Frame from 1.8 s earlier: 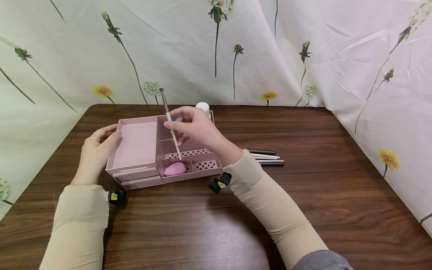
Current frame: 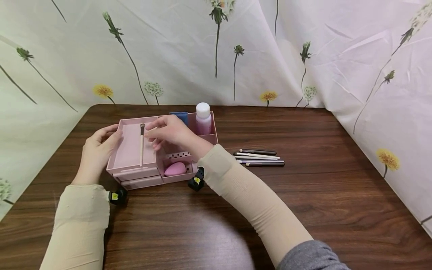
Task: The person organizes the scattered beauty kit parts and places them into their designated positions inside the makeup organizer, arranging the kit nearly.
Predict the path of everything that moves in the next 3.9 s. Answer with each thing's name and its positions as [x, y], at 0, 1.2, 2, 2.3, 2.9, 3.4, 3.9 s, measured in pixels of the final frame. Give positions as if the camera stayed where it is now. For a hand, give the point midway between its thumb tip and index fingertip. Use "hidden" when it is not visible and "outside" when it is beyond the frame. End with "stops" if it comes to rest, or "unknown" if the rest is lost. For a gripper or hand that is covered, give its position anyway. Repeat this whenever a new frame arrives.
right hand: [137, 134] [172, 142] [205, 140] [216, 133] [231, 125] [235, 124] [235, 126]

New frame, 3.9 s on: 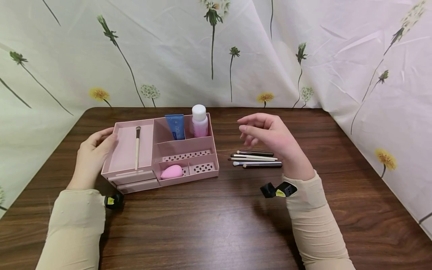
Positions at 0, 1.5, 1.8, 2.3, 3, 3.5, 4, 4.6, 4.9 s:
right hand: [231, 127] [249, 123] [246, 128] [245, 135] [243, 143] [242, 148] [243, 150] [244, 149] [243, 145]

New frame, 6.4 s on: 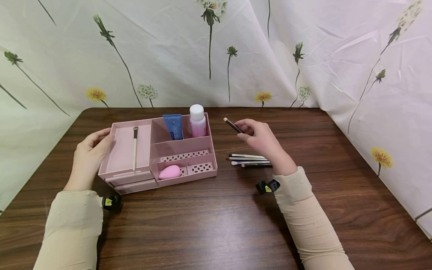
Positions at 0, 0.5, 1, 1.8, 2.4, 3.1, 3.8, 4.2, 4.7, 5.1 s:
black makeup brush with pale bristles: [240, 131] [236, 131] [226, 138] [210, 147] [198, 147] [175, 145] [157, 144] [149, 144] [146, 142] [141, 148]
right hand: [227, 131] [223, 130] [213, 139] [199, 150] [189, 151] [164, 148] [144, 139] [136, 137] [134, 136] [136, 139]

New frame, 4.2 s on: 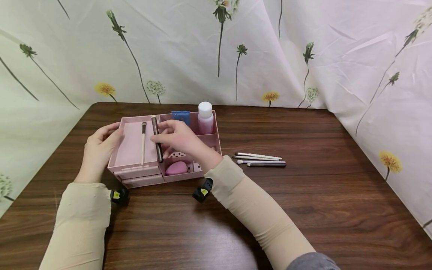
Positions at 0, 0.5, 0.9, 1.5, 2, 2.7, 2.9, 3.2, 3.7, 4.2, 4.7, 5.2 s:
black makeup brush with pale bristles: [157, 140] [154, 138] [149, 143] stops
right hand: [145, 132] [143, 131] [144, 135] [148, 147] [162, 157] [191, 144] [197, 140] [206, 135] [219, 130] [229, 129] [233, 131] [241, 132]

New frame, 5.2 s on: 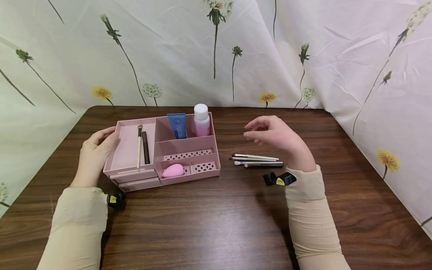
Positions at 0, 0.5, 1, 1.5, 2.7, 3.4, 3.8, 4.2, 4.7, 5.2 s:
slim cream makeup brush with small tip: [256, 156] [256, 156] [256, 156] [256, 156] [255, 156] [251, 144] [246, 135] [243, 133] [237, 133] [226, 132]
right hand: [237, 133] [239, 140] [241, 145] [241, 151] [240, 157] [236, 143] [232, 133] [228, 129] [223, 126] [214, 126]

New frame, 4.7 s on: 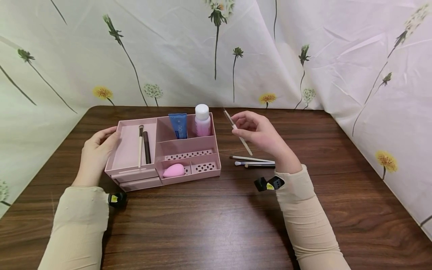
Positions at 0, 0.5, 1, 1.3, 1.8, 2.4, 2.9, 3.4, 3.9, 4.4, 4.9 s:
slim cream makeup brush with small tip: [238, 133] [227, 132] [211, 137] [195, 137] [176, 137] [151, 136] [147, 139] [149, 140] [151, 142] stops
right hand: [224, 127] [215, 126] [199, 133] [183, 131] [163, 129] [138, 128] [133, 133] [134, 134] [135, 134] [139, 135] [151, 142]

